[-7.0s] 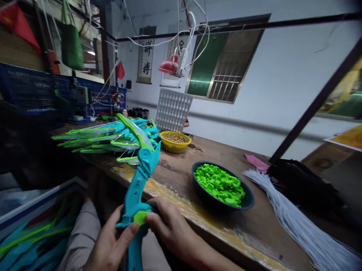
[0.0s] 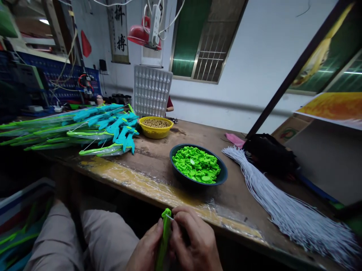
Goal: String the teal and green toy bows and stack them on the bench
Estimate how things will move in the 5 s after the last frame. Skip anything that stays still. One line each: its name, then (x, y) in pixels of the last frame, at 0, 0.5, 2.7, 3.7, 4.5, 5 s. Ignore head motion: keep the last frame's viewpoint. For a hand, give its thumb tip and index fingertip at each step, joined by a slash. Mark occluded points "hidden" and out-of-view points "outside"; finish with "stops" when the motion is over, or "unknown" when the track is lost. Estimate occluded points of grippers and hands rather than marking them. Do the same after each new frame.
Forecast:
teal and green toy bow: (163, 245) (167, 252) hidden hidden hidden hidden

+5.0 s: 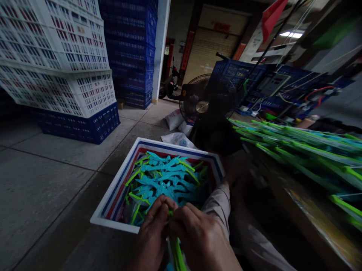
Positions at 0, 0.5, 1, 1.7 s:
teal and green toy bow: (175, 252) (192, 240) outside outside
white bow string: (170, 245) (208, 209) (212, 241) (225, 249)
left hand: (165, 204)/(171, 210) (193, 209)/(195, 219) (218, 240)/(211, 244) (224, 247)/(218, 252)
right hand: (178, 215)/(174, 232) (212, 198)/(212, 198) (215, 242)/(221, 255) (231, 255)/(232, 263)

